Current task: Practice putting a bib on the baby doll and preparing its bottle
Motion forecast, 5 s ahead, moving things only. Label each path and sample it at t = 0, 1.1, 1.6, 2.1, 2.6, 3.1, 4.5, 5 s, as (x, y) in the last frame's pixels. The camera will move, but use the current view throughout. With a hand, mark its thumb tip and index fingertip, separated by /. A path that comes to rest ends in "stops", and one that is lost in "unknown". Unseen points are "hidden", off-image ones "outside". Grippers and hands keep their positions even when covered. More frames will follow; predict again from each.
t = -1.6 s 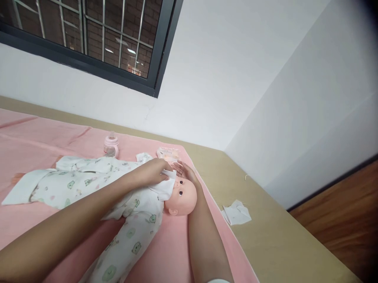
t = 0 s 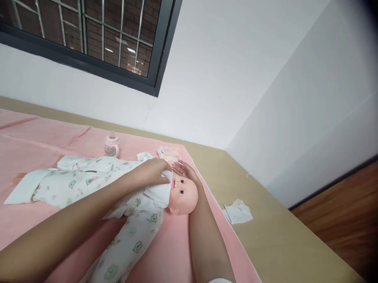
white tissue: (161, 191) (166, 183) (168, 195) (167, 193) (167, 187) (165, 182) (180, 157) (182, 158)
left hand: (165, 179)/(163, 181) (167, 173)/(171, 175) (169, 184)/(168, 185) (174, 180)/(177, 181) (170, 175)/(171, 178) (169, 170)/(170, 171) (124, 127)/(122, 119) (109, 143)/(107, 133)
right hand: (180, 160)/(179, 160) (182, 161)/(179, 161) (181, 161)/(179, 161) (181, 161)/(179, 160) (181, 161)/(179, 160) (181, 161)/(179, 161) (187, 147)/(191, 145) (191, 151)/(189, 150)

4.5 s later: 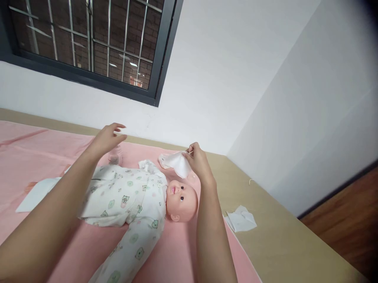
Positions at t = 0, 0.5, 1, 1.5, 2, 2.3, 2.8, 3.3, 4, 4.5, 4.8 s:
white tissue: (179, 164) (181, 165) (181, 160) (170, 157) (169, 160) stops
baby bottle with pink handles: (115, 156) (115, 154) (115, 153) (114, 154) (113, 154) (113, 152) (120, 141) (155, 162) (155, 162) (152, 158) (151, 161)
clear bottle cap: (193, 178) (193, 178) (193, 178) (193, 178) (193, 178) (191, 174) (194, 164) (184, 150) (165, 154) (161, 153) (158, 158)
left hand: (126, 137)/(125, 129) (112, 152)/(110, 142) (115, 157)/(117, 149) (116, 157)/(116, 150) (115, 159)/(114, 148) (117, 158)/(113, 147) (125, 143)/(122, 132) (152, 169)/(158, 158) (154, 171)/(161, 156) (151, 168)/(162, 152) (145, 171)/(157, 157)
right hand: (186, 154)/(189, 152) (190, 157)/(188, 157) (186, 155)/(183, 151) (177, 158)/(176, 152) (192, 165)/(190, 163) (189, 176)/(193, 170) (192, 160)/(195, 161) (184, 148)/(184, 146) (166, 153)/(170, 148) (168, 153)/(169, 146) (162, 160)/(168, 153)

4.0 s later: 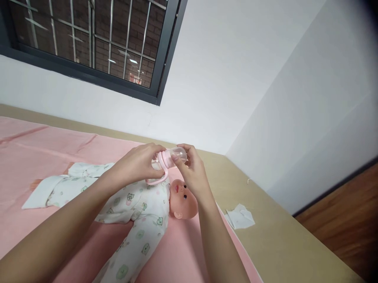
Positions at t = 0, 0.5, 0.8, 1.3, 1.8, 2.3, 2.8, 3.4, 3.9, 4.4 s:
baby bottle with pink handles: (162, 161) (161, 158) (159, 161) (154, 162) (154, 162) (153, 162) (154, 162) (183, 151) (191, 171) (191, 171)
clear bottle cap: (179, 155) (177, 154) (174, 159) (171, 161) (171, 162) (171, 162) (172, 162) (200, 149) (199, 163) (198, 163)
left hand: (160, 170)/(166, 156) (158, 167)/(168, 152) (151, 170)/(162, 156) (145, 169)/(158, 158) (145, 167)/(156, 159) (146, 167)/(155, 159) (148, 167)/(158, 158) (155, 147)/(156, 138) (134, 149)/(136, 150) (145, 185)/(150, 191)
right hand: (173, 153)/(176, 148) (175, 153)/(176, 146) (170, 160)/(175, 153) (162, 170)/(174, 158) (161, 172)/(173, 158) (160, 175)/(172, 157) (161, 174)/(173, 157) (194, 151)/(200, 143) (197, 163)/(200, 156) (195, 162)/(200, 155)

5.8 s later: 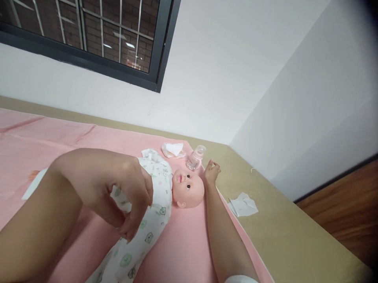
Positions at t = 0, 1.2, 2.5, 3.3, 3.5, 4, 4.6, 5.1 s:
baby bottle with pink handles: (194, 160) (194, 160) (180, 147) (161, 149) (159, 149) (158, 150) (148, 142) (127, 134)
clear bottle cap: (200, 150) (200, 150) (197, 137) (179, 142) (178, 142) (176, 144) (204, 135) (195, 164)
left hand: (128, 230)/(130, 263) (140, 203)/(139, 208) (164, 147)/(168, 136) (160, 154)/(168, 147) (159, 154)/(165, 147) (155, 153)/(158, 150) (141, 146)/(148, 138) (124, 139)/(131, 128)
right hand: (213, 158)/(213, 163) (213, 155)/(214, 154) (192, 139)/(198, 132) (172, 145)/(175, 135) (171, 146)/(172, 137) (171, 147)/(170, 139) (200, 134)/(206, 129) (193, 164)/(197, 156)

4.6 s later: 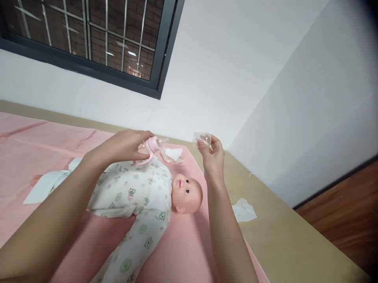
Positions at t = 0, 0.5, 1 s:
baby bottle with pink handles: (149, 147) (128, 139) (118, 146)
clear bottle cap: (202, 141) (194, 169) (192, 171)
left hand: (143, 152)/(149, 143) (126, 145)/(132, 134) (115, 151)/(117, 140)
right hand: (199, 140)/(204, 135) (192, 169)/(195, 161) (192, 165)/(196, 163)

